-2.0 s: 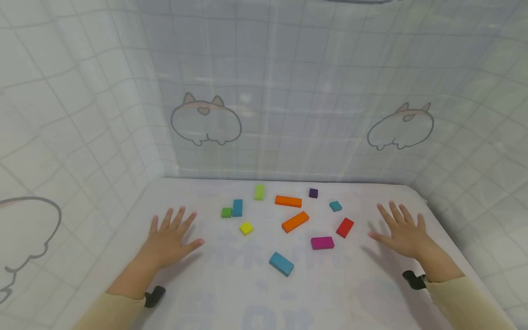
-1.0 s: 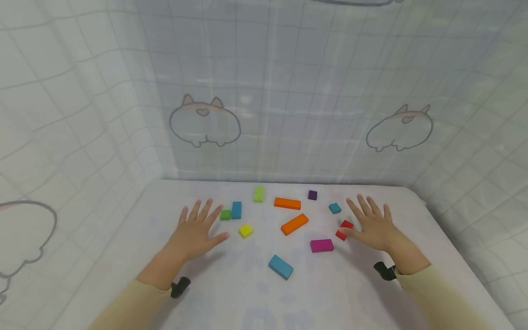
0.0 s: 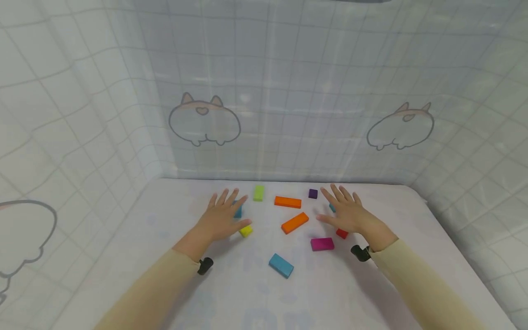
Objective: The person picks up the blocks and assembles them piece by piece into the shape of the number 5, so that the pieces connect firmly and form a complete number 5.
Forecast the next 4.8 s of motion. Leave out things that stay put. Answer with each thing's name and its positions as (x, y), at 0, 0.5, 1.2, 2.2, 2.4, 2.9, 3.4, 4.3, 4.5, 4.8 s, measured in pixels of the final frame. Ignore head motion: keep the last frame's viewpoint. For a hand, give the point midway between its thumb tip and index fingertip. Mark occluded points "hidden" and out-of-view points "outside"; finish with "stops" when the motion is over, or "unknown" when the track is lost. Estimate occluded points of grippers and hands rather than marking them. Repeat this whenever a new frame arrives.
lime green block: (259, 193) (259, 193) (259, 193) (259, 191) (259, 191) (259, 192) (264, 197) (268, 202) stops
right hand: (314, 204) (301, 201) (287, 197) (286, 202) (287, 204) (288, 203) (287, 202) (286, 202) (286, 202) (291, 202)

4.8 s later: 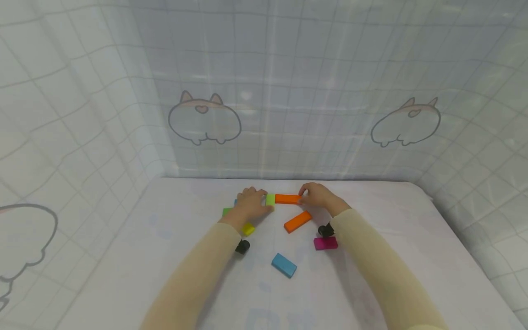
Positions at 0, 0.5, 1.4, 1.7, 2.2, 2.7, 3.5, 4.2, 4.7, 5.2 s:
small dark purple block: hidden hidden hidden (315, 193) (315, 192) (316, 192) (311, 199) (309, 200) stops
right hand: (293, 201) (294, 200) (297, 198) (307, 191) (310, 193) (310, 193) (306, 201) (303, 202) stops

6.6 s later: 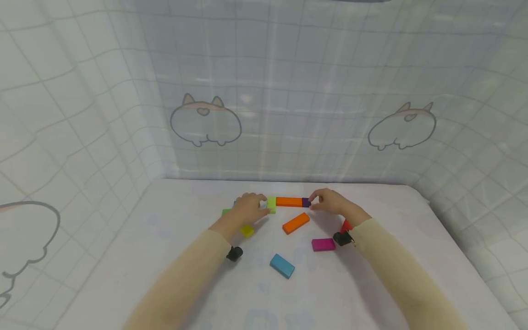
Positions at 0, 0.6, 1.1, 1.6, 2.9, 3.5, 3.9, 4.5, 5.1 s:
blue rectangular block: (282, 266) (282, 266) (282, 266) (282, 265) (275, 249) (270, 237) (270, 233) (269, 224) (269, 221)
left hand: (261, 207) (267, 227) (272, 248) (273, 265) (265, 251) (260, 239) (259, 234) (256, 228) (256, 225)
right hand: (303, 206) (301, 215) (297, 219) (296, 221) (296, 221) stops

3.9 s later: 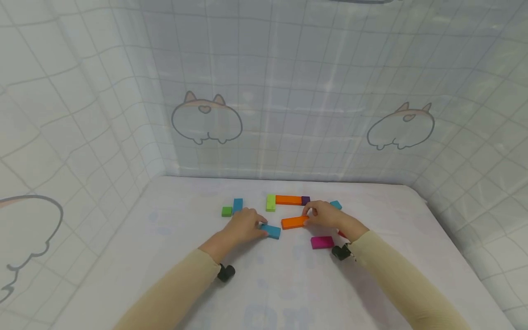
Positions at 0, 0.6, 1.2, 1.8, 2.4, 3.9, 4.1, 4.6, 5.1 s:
blue rectangular block: (270, 231) (269, 222) stops
left hand: (260, 232) (256, 226) (256, 222) (258, 228) (265, 225) (263, 221) stops

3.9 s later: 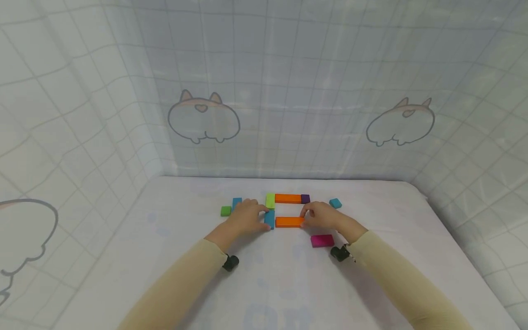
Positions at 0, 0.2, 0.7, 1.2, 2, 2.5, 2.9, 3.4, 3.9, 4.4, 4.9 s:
right hand: (294, 224) (294, 224) (294, 226) (294, 226) (295, 224) (294, 224) (295, 226) (295, 228) (296, 228) (310, 213) (324, 204)

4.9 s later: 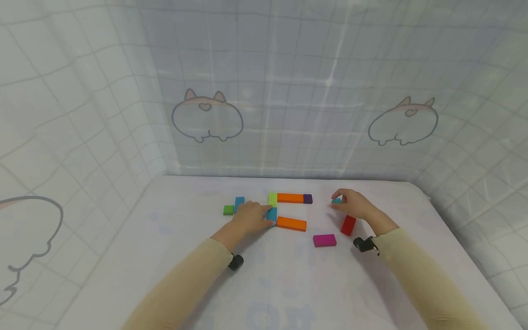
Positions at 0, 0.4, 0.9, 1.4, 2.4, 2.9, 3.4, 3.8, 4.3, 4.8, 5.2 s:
small teal block: (337, 202) (337, 202) (338, 203) (333, 210) (319, 221) (316, 223) (313, 225) stops
right hand: (326, 204) (330, 203) (332, 205) (327, 211) (312, 222) (309, 225) stops

